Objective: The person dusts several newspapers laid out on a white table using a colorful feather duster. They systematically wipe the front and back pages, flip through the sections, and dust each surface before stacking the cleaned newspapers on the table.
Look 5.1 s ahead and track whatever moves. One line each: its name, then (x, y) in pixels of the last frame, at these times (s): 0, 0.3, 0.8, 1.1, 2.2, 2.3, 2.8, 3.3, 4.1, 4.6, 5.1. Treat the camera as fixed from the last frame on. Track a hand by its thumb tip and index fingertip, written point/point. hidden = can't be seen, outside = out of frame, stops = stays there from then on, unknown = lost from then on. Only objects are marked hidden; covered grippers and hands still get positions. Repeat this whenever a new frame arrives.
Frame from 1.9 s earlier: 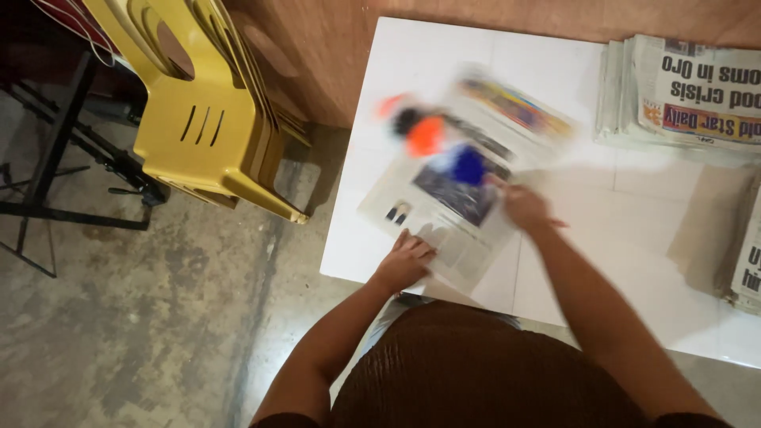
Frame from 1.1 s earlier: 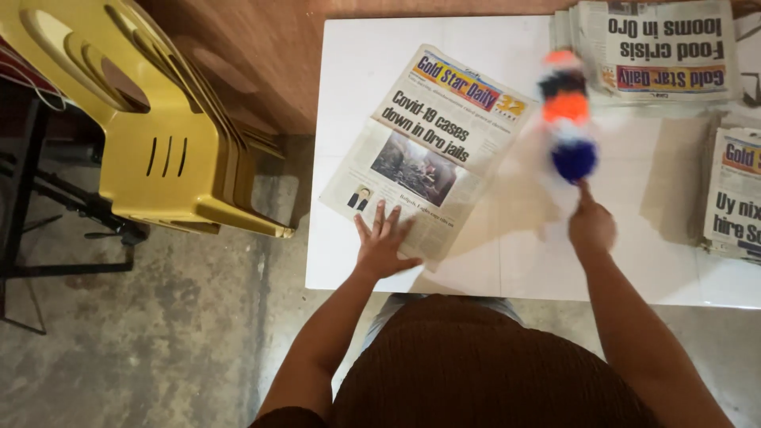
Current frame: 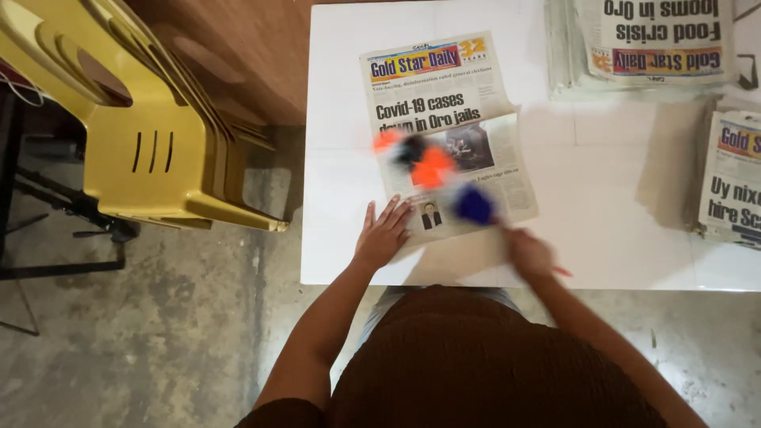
multicolored feather duster: (449, 185) (541, 160) (593, 177) (562, 111) (603, 72) (627, 54) (745, 117) (593, 93) (410, 123) (468, 58) (458, 59)
newspaper with Covid-19 headline: (446, 137) (438, 136) (434, 135) (440, 135) (479, 136) (478, 138) (455, 129) (459, 137) (451, 138) stops
left hand: (410, 234)/(415, 208) (421, 241)/(416, 207) (422, 244)/(414, 206) (432, 246)/(433, 215) (495, 167)/(498, 159) (464, 146)/(463, 138) (334, 202)/(304, 187) (356, 234)/(348, 232) (346, 245)/(346, 239) (343, 247)/(344, 240) (345, 253)/(344, 245)
right hand: (511, 239)/(511, 236) (551, 252)/(550, 245) (588, 254)/(596, 254) (532, 196)/(549, 201) (526, 166)/(555, 175) (541, 157)/(564, 165) (643, 151)/(658, 153) (578, 196)/(573, 189) (465, 165)/(465, 184) (494, 137)/(498, 135) (495, 132)/(494, 103)

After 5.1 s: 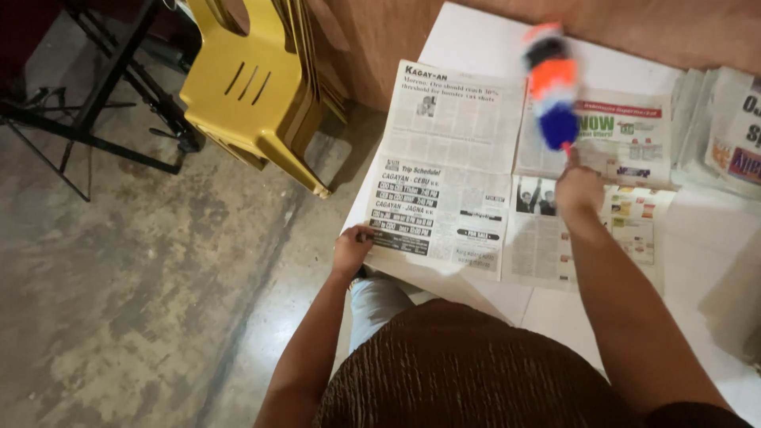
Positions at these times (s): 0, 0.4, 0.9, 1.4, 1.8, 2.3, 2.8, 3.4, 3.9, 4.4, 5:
multicolored feather duster: (555, 100) (456, 206) (440, 211) (597, 167) (579, 202) (651, 203) (680, 200) outside outside outside (741, 155)
newspaper with Covid-19 headline: (514, 176) (514, 175) (516, 175) (514, 173) (515, 168) (513, 171) (513, 169) (517, 176) (507, 186) (528, 182) (546, 185)
left hand: (371, 245)/(372, 236) (379, 247)/(374, 231) (373, 240)/(372, 233) (373, 236)/(370, 231) (366, 233)/(367, 225) (380, 238)/(378, 233) (378, 244)/(379, 233) (445, 217)/(442, 198) (567, 215)/(565, 210) (398, 201)/(410, 171) (461, 218)/(449, 206)
right hand: (563, 183)/(574, 155) (530, 256)/(527, 245) (510, 269)/(505, 256) (587, 260)/(587, 237) (604, 278)/(596, 254) (629, 274)/(636, 289) (638, 273)/(655, 286) (649, 232)/(675, 253) (600, 212)/(652, 242) (681, 274)/(699, 292) (627, 249)/(645, 244)

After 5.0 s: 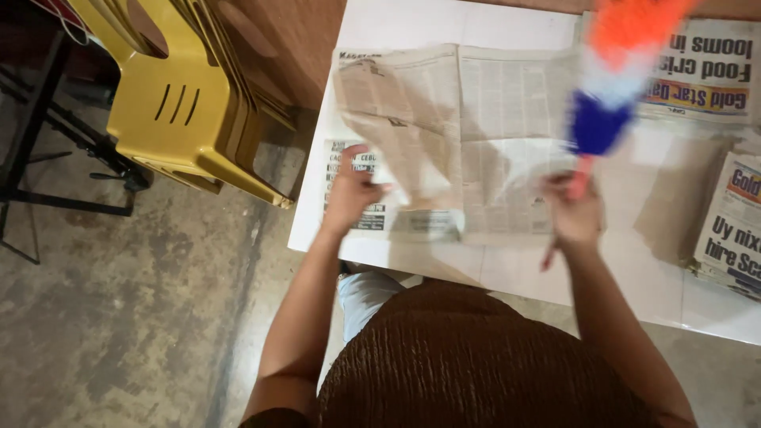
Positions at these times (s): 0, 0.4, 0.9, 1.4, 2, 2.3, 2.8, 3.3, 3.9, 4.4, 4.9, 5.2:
multicolored feather duster: (616, 78) (545, 44) (693, 167) (386, 198) (445, 130) (437, 118) (348, 201) (414, 173) (481, 162) (592, 139) (393, 151) (561, 70)
newspaper with Covid-19 headline: (459, 143) (459, 148) (459, 156) (454, 158) (453, 159) (449, 158) (451, 159) (450, 156) (453, 145) (448, 136) (446, 149) (442, 149)
left hand: (387, 190)/(374, 181) (468, 183)/(435, 139) (336, 219)/(330, 226) (335, 231)/(326, 241) (334, 234)/(324, 242) (335, 236)/(325, 243) (336, 235)/(325, 240) (331, 232)/(320, 238) (334, 216)/(325, 222) (330, 217)/(322, 224) (340, 243)/(327, 231) (338, 245)/(337, 215)
right hand: (546, 187)/(561, 179) (483, 167)/(495, 170) (614, 213)/(622, 226) (455, 233)/(451, 233) (490, 207)/(488, 193) (489, 183)/(491, 174) (424, 221)/(413, 216) (481, 237)/(472, 220) (514, 247)/(516, 244) (583, 217)/(587, 223) (465, 187)/(459, 178) (551, 144)/(566, 126)

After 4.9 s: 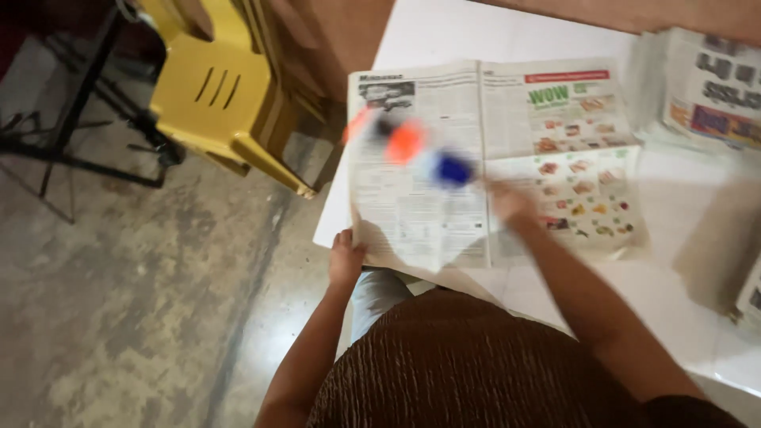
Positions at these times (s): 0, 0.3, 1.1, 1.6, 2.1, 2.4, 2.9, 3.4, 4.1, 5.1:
multicolored feather duster: (427, 156) (621, 89) (465, 207) (661, 146) (739, 76) (457, 96) (562, 129) (605, 134) (583, 95) (433, 174)
newspaper with Covid-19 headline: (485, 162) (482, 162) (486, 144) (484, 136) (491, 151) (491, 168) (477, 168) (484, 171) (481, 167) (474, 166)
left hand: (365, 246)/(353, 233) (363, 249)/(366, 219) (393, 224)/(373, 195) (388, 226)/(373, 196) (435, 194)/(432, 174) (494, 207)/(480, 159) (338, 200)/(321, 181) (352, 223)/(334, 210) (338, 229)/(339, 225) (352, 230)/(336, 221)
right hand: (499, 201)/(492, 191) (598, 167)/(618, 149) (526, 261)/(518, 248) (628, 222)/(645, 223) (630, 182)/(643, 178) (500, 192)/(486, 185) (554, 206)/(540, 217) (575, 205)/(575, 210) (571, 164)/(576, 148) (479, 207)/(481, 200)

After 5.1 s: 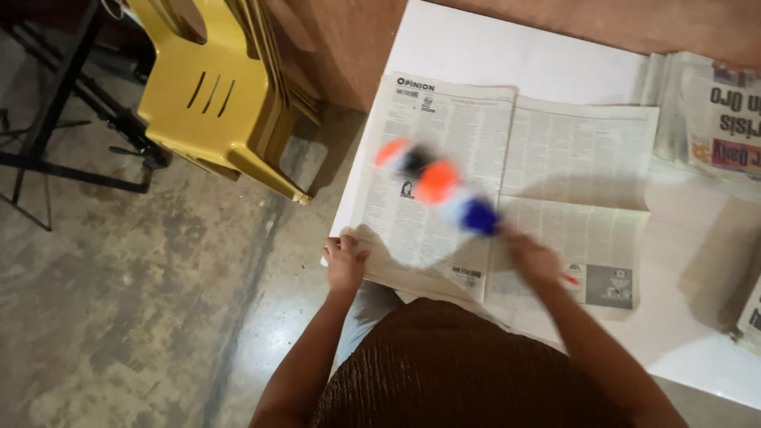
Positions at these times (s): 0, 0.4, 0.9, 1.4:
multicolored feather duster: (457, 200) (507, 162) (650, 199) (533, 226)
left hand: (370, 256)/(354, 246) (367, 261)/(349, 249) (361, 261)/(341, 243) (409, 267)/(400, 227)
right hand: (506, 239)/(505, 229) (545, 248)/(539, 238) (630, 275)/(625, 271) (573, 297)/(571, 282)

